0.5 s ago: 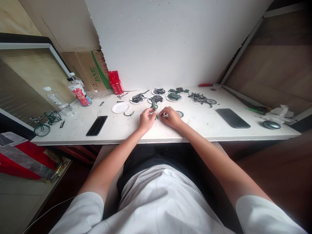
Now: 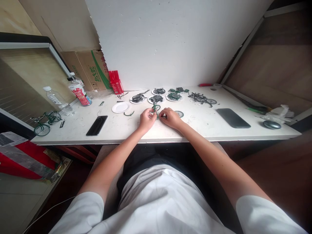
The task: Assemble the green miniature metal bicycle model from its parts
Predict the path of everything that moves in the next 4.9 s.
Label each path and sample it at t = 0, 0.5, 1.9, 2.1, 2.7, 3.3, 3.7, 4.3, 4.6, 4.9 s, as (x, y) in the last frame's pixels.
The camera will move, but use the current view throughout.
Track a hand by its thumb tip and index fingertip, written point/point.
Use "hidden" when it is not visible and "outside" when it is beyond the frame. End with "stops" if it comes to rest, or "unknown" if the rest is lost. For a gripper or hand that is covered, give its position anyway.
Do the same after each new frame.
right hand: (162, 118)/(160, 117) (160, 118)/(159, 117) (163, 114)/(166, 114) (163, 115)/(165, 115) (163, 114)/(165, 116) (162, 114)/(163, 115) (164, 111)/(162, 111) stops

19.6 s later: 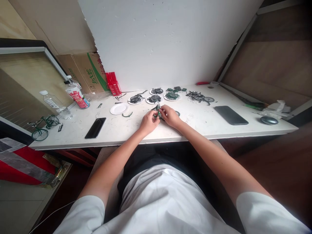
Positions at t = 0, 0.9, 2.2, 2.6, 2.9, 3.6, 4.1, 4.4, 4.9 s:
right hand: (160, 110)/(161, 114) (165, 106)/(162, 110) (161, 111)/(161, 112) (159, 112)/(161, 112) (158, 114)/(161, 114) (158, 113)/(161, 114) (158, 114)/(161, 114) (158, 115)/(161, 114) (179, 95)/(173, 100)

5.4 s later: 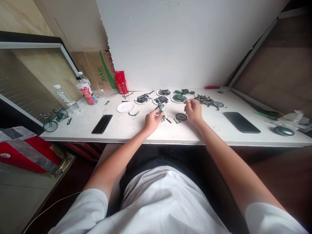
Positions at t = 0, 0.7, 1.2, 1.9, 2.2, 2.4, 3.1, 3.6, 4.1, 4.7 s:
partly assembled green miniature bicycle: (159, 110) (161, 111) (163, 110) (150, 106) (148, 107) (148, 107) (148, 107) (146, 105) (127, 97) (128, 100)
left hand: (164, 113)/(162, 114) (162, 111)/(160, 113) (161, 110)/(161, 113) (148, 99)/(148, 103) (147, 101)/(146, 105) (147, 101)/(146, 106) (148, 102)/(146, 106) (145, 100)/(144, 104) (126, 91)/(127, 97) (130, 96)/(130, 100)
right hand: (187, 99)/(184, 104) (175, 107)/(175, 111) (178, 105)/(176, 112) (180, 103)/(177, 112) (184, 101)/(179, 110) (183, 102)/(179, 111) (179, 103)/(178, 108) (178, 105)/(175, 105) (142, 116)/(135, 112) (143, 116)/(136, 114)

